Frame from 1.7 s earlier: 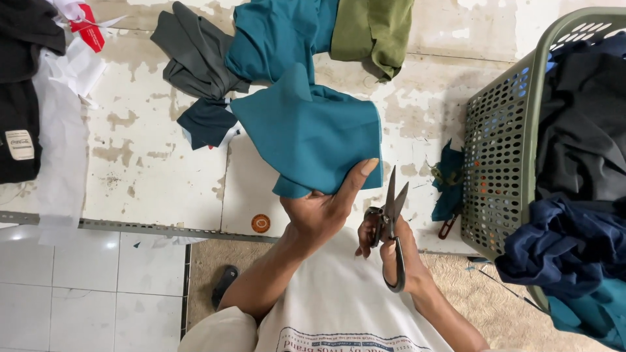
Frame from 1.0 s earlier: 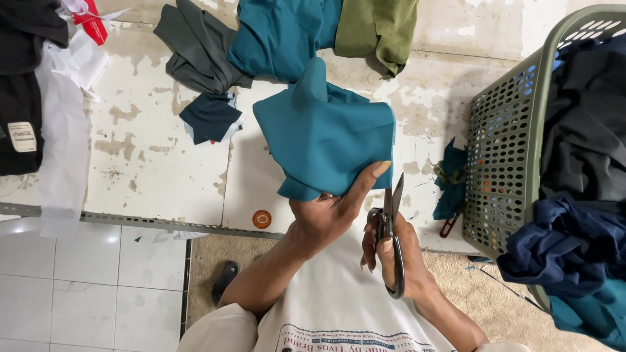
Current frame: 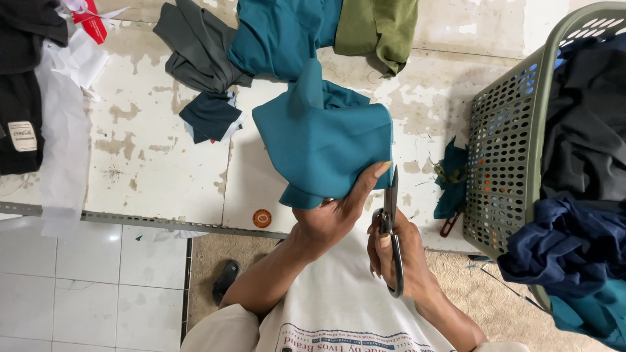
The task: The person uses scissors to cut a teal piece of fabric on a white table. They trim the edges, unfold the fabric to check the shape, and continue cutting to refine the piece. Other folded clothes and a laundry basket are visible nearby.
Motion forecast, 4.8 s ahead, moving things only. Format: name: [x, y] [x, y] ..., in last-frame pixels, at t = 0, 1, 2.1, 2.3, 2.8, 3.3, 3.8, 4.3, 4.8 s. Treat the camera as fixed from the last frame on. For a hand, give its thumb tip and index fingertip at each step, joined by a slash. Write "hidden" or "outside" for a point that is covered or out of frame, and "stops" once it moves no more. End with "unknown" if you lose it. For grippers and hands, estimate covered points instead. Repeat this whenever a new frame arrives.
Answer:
left hand: [369, 173]/[371, 156] [371, 173]/[365, 155] [364, 172]/[369, 157] [360, 173]/[370, 159] [365, 178]/[371, 159] [364, 179]/[373, 161] [368, 178]/[375, 162] [357, 179]/[380, 171] [362, 182]/[376, 165]
right hand: [379, 233]/[372, 238] [377, 238]/[376, 243] [378, 236]/[383, 242] [383, 238]/[379, 241] [391, 247]/[373, 235] [392, 241]/[375, 234] [389, 238]/[380, 234] [386, 236]/[384, 238] [403, 243]/[373, 233]

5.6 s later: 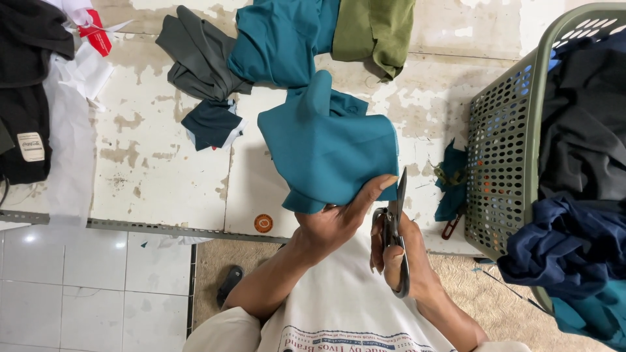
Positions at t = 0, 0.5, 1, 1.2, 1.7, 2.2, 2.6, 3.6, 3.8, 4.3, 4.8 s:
left hand: [353, 184]/[380, 178] [353, 185]/[384, 179] [351, 185]/[379, 179] [346, 185]/[382, 179] [351, 184]/[386, 179] [348, 184]/[385, 181] [352, 187]/[382, 181] [353, 186]/[384, 183] [359, 189]/[382, 181] [363, 189]/[393, 185] [359, 190]/[389, 186]
right hand: [396, 249]/[373, 236] [389, 247]/[376, 239] [389, 247]/[379, 241] [388, 245]/[381, 242] [395, 244]/[379, 242] [397, 245]/[376, 238] [390, 242]/[379, 237] [394, 242]/[380, 238] [395, 243]/[379, 236] [394, 237]/[382, 235] [393, 235]/[387, 237]

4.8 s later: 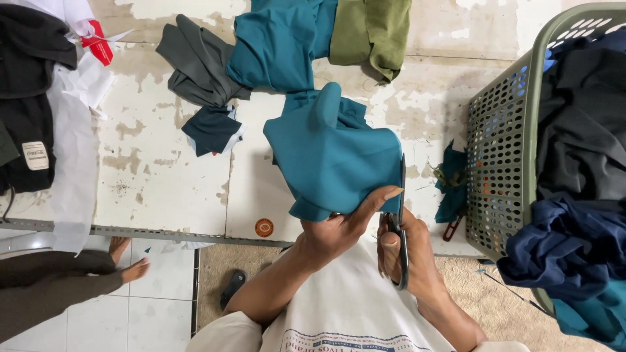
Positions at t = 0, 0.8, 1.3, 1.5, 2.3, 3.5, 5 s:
teal fabric piece: [334, 158] [333, 160] [334, 158] [334, 160] [334, 159] [332, 156] [367, 155]
black-handled scissors: [398, 217] [398, 218] [399, 215] [399, 218] [398, 214] [407, 210] [457, 121]
left hand: [358, 193]/[387, 189] [372, 194]/[377, 178] [366, 190]/[378, 185] [365, 191]/[373, 181] [375, 195]/[381, 184] [393, 193]/[374, 185] [383, 238]/[371, 229]
right hand: [390, 238]/[385, 240] [391, 239]/[379, 236] [389, 235]/[378, 231] [394, 241]/[375, 230] [389, 232]/[374, 224] [417, 244]/[379, 219] [400, 123]/[424, 132]

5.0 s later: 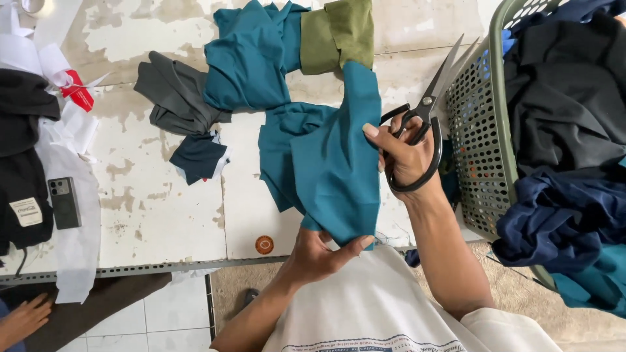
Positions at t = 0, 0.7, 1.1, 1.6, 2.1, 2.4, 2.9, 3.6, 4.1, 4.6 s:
teal fabric piece: [342, 161] [362, 187] [358, 181] [336, 152] [339, 138] [353, 151] [347, 153] [335, 144] [337, 158] [333, 162]
black-handled scissors: [423, 115] [424, 144] [440, 149] [443, 168] [450, 183] [447, 179] [442, 184] [398, 208] [442, 194] [440, 213]
left hand: [370, 240]/[358, 233] [328, 186]/[317, 95] [361, 159]/[356, 157] [316, 113]/[323, 93] [328, 91]/[341, 80] [341, 122]/[349, 91] [375, 167]/[350, 147] [376, 173]/[328, 162] [374, 184]/[334, 168] [350, 163]/[331, 162]
right hand: [369, 126]/[394, 130] [367, 170]/[392, 168] [385, 167]/[408, 167] [388, 190]/[417, 186] [384, 197]/[414, 193] [384, 188]/[411, 191] [386, 189]/[413, 194] [395, 230]/[377, 224] [385, 197]/[407, 199] [388, 208]/[413, 209]

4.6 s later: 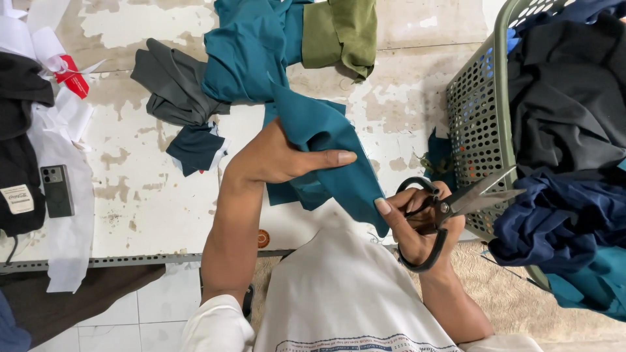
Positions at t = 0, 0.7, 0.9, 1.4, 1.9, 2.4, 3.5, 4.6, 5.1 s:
black-handled scissors: [440, 211] [427, 203] [399, 202] [382, 214] [381, 210] [382, 205] [380, 208] [383, 206] [385, 206]
left hand: [352, 158]/[333, 155] [355, 148]/[364, 141] [349, 149]/[359, 146] [342, 140]/[344, 154] [352, 173]/[350, 137] [372, 172]/[357, 140] [372, 169]/[359, 122] [377, 167]/[360, 130] [384, 165]/[358, 135]
right hand: [388, 204]/[413, 207] [387, 202]/[392, 207] [397, 211]/[379, 213] [375, 225]/[365, 226] [377, 220]/[368, 224] [373, 218]/[366, 215] [375, 222]/[367, 215] [378, 220]/[368, 220] [380, 222]/[368, 221]

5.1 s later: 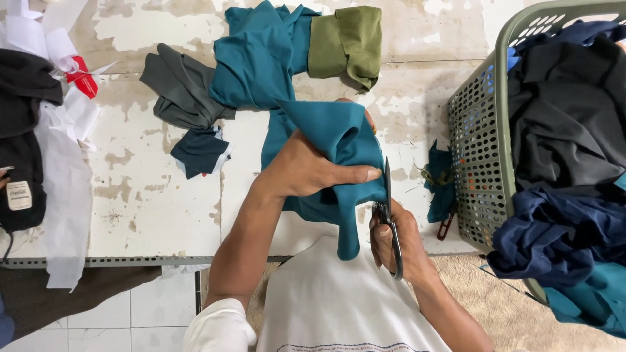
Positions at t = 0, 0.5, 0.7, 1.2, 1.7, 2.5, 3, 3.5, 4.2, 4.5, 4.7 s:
left hand: [388, 173]/[364, 143] [388, 172]/[362, 142] [389, 173]/[363, 143] [388, 171]/[363, 140] [388, 171]/[362, 139] [387, 183]/[373, 140] [387, 182]/[373, 141] [388, 179]/[376, 136] [378, 195]/[377, 136] [382, 189]/[382, 133] [384, 189]/[383, 132]

